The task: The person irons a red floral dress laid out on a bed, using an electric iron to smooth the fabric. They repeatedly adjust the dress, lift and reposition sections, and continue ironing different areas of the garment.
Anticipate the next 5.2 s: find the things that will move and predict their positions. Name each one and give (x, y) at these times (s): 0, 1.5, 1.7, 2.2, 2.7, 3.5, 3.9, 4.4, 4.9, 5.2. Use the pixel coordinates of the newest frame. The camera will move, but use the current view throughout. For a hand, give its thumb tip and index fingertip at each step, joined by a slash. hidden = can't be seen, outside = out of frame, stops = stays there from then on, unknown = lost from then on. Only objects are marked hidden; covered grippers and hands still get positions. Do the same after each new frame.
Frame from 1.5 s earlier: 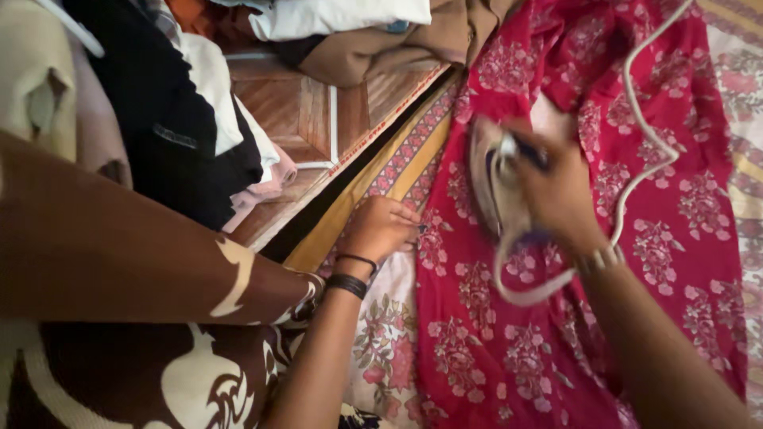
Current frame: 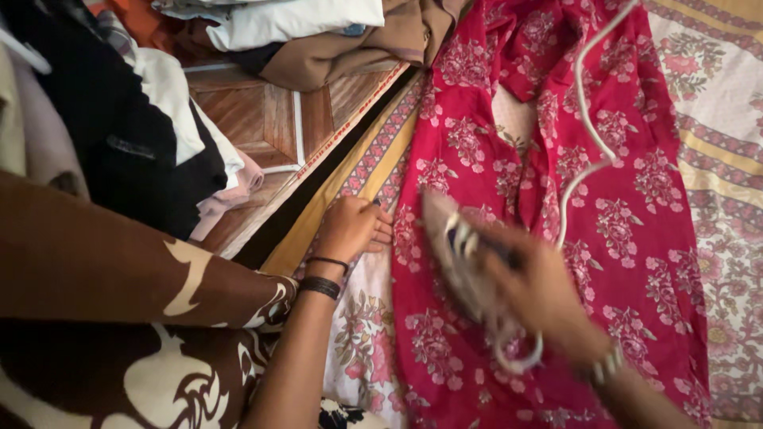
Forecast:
electric iron: (467, 265) outside (606, 384) outside (750, 307) stops
red floral garment: (554, 226) (554, 226) (554, 226) (554, 226) (554, 226) (623, 339) outside outside outside outside
left hand: (379, 207)/(389, 223) (379, 291)/(369, 298) (384, 307)/(381, 293) (392, 298)/(387, 292) (388, 291)/(395, 288) outside/(424, 406) outside outside/(468, 427) (450, 307)/(462, 309) (419, 239)/(427, 231)
right hand: (480, 249)/(468, 214) outside/(520, 410) (627, 393)/(611, 344) (757, 327)/(734, 275) (661, 372)/(670, 327) outside outside outside outside outside

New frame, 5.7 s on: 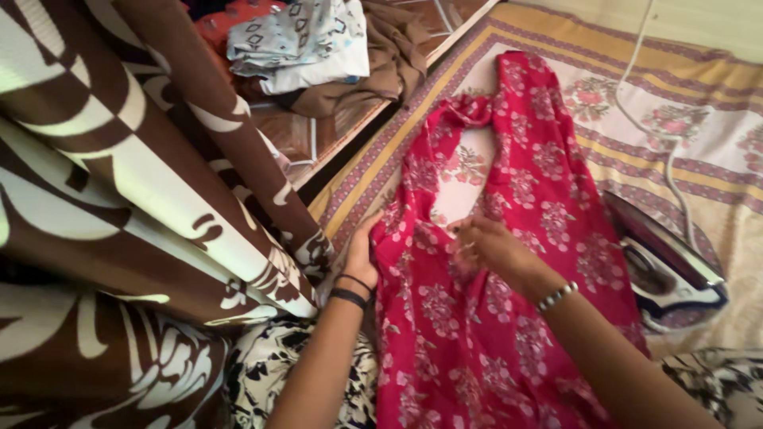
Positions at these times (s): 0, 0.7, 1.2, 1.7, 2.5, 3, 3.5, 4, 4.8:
red floral garment: (495, 286) (491, 259) (519, 262) (517, 265) (487, 214) (497, 217) (488, 245) (483, 251) (495, 244)
left hand: (382, 219)/(386, 213) (415, 230)/(429, 230) (435, 220)/(449, 219) (452, 187)/(461, 184) (406, 66)/(403, 58) (390, 225)/(390, 230) (382, 263)/(372, 256) (382, 277)/(367, 269) (439, 382)/(423, 298)
right hand: (463, 235)/(450, 235) (483, 183)/(469, 191) (499, 292)/(492, 300) (520, 228)/(486, 258) (497, 28)/(497, 40) (471, 223)/(469, 217) (457, 249)/(457, 253) (490, 277)/(507, 249) (527, 353)/(541, 298)

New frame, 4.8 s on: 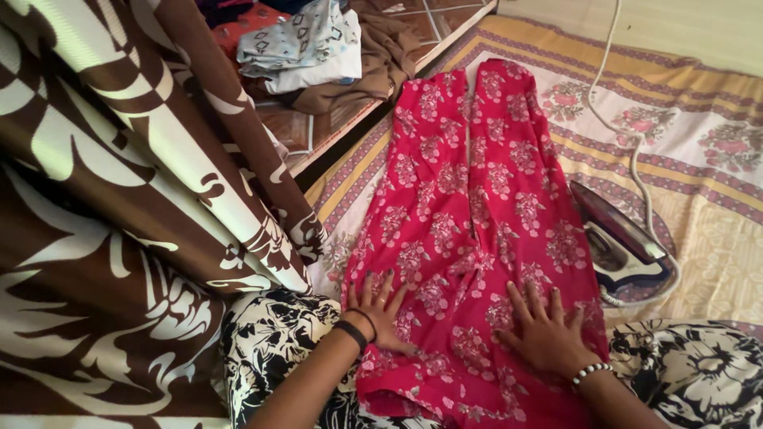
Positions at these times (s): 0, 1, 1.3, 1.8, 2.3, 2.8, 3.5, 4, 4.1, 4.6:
electric iron: (620, 242) (639, 239) (639, 218) (424, 230) (425, 193) (406, 215) (411, 206) (398, 244) (398, 232) (406, 245)
left hand: (413, 354)/(404, 280) (442, 344)/(438, 271) (401, 251)/(393, 230) (366, 221)/(360, 221) (359, 219)/(356, 220) (354, 213)/(352, 211) (347, 223)/(351, 225) stops
right hand: (495, 332)/(511, 283) (617, 265)/(620, 254) (650, 211)/(666, 204) (430, 229)/(440, 218) (420, 180)/(437, 185) (406, 205)/(424, 206) (411, 197)/(430, 198) (396, 238)/(414, 232) (399, 228)/(419, 221) (405, 238)/(417, 239)

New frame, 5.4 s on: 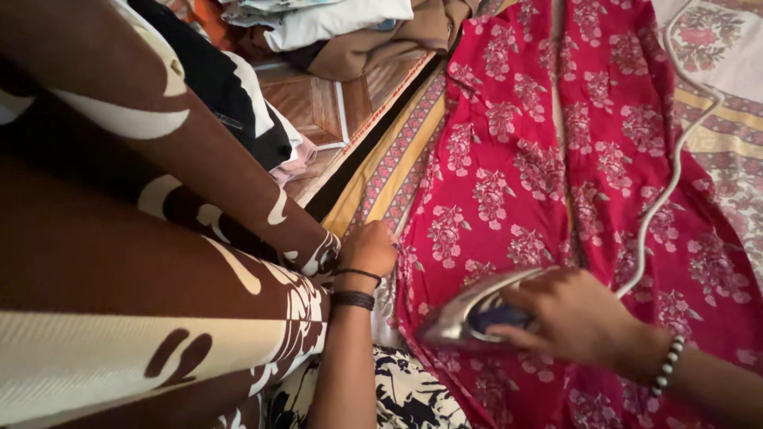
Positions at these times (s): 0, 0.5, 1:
electric iron: (486, 313) (487, 208) (493, 236)
left hand: (386, 242)/(388, 240) (412, 288)/(397, 288) (404, 285)/(393, 282)
right hand: (493, 315)/(501, 293) (485, 189)/(507, 198) (496, 223)/(521, 220)

